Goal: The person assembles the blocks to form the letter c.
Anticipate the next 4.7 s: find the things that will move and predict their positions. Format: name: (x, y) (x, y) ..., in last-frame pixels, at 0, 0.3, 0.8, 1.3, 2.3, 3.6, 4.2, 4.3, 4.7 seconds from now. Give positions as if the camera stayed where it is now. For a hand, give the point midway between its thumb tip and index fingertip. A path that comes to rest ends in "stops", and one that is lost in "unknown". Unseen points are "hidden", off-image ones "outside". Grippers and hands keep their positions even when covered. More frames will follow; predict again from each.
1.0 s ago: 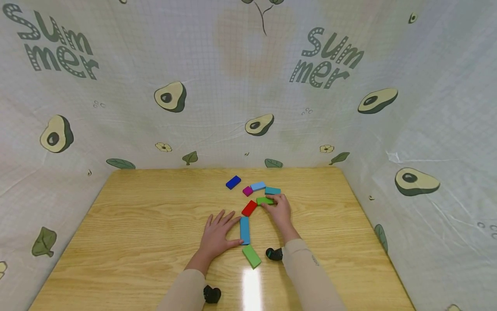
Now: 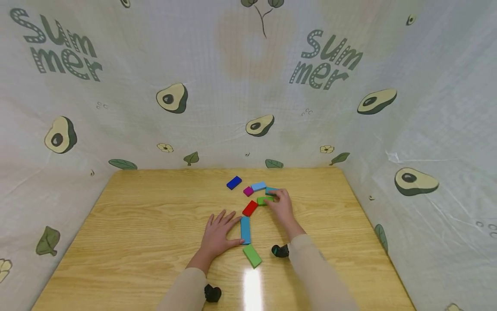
teal rectangular block: (273, 190) (273, 190) (272, 188) (272, 190) (281, 198) (274, 235) (274, 249) (275, 252) (275, 258)
right hand: (268, 197) (265, 189) (268, 190) (271, 192) (279, 200) (269, 240) (269, 254) (269, 256) (269, 264)

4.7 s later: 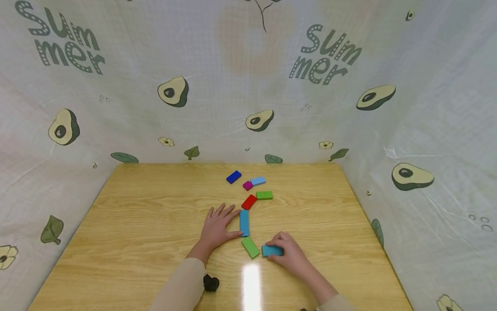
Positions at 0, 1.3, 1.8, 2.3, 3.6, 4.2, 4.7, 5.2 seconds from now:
right hand: (267, 256) (264, 264) (264, 263) (264, 264) (264, 261) (254, 255) (248, 253) (247, 253)

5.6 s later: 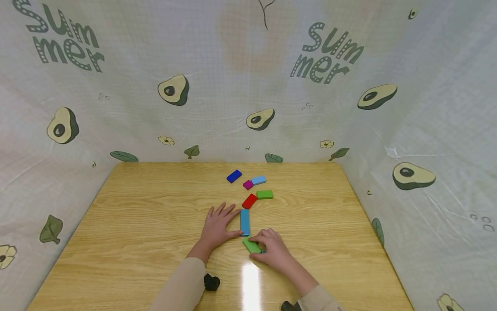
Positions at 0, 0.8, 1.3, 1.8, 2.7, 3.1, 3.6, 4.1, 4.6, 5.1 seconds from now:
right hand: (249, 252) (258, 253) (260, 260) (262, 261) (263, 256) (265, 227) (259, 198) (259, 186) (256, 183) (255, 184)

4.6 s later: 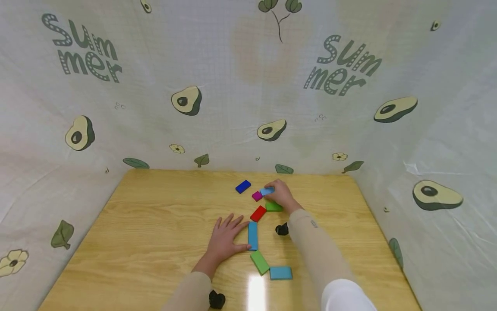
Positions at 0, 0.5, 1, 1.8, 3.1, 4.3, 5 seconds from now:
pale blue rectangular block: (267, 191) (267, 191) (272, 190) (288, 198) (292, 210) stops
right hand: (266, 194) (265, 194) (271, 193) (286, 200) (291, 212) stops

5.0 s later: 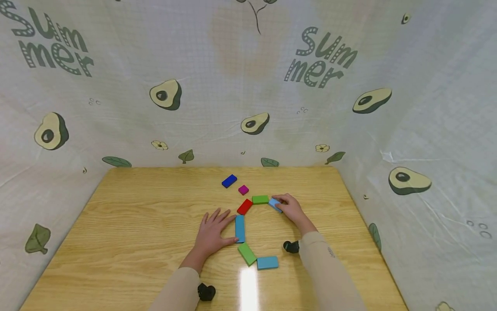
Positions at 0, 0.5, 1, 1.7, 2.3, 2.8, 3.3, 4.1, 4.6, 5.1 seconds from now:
dark blue rectangular block: (229, 181) (229, 181) (229, 181) (229, 181) (229, 181) (229, 181) (228, 182) (229, 183) (234, 183) (244, 193)
right hand: (275, 202) (276, 203) (276, 202) (276, 199) (252, 189) (238, 185) (230, 183) (228, 185) (234, 185) (244, 196)

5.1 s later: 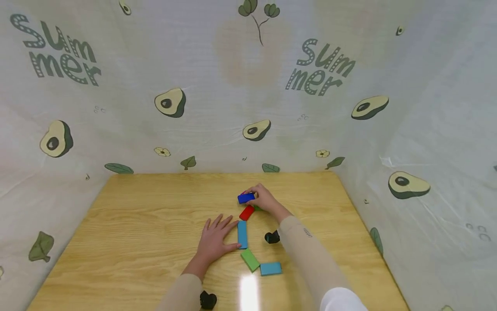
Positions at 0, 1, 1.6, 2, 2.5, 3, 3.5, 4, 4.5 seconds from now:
dark blue rectangular block: (246, 198) (271, 218) (284, 237) (288, 246) (290, 255) (291, 259) stops
right hand: (246, 200) (272, 222) (285, 242) (289, 250) (292, 258) (293, 263) (292, 263) (291, 261) (292, 255)

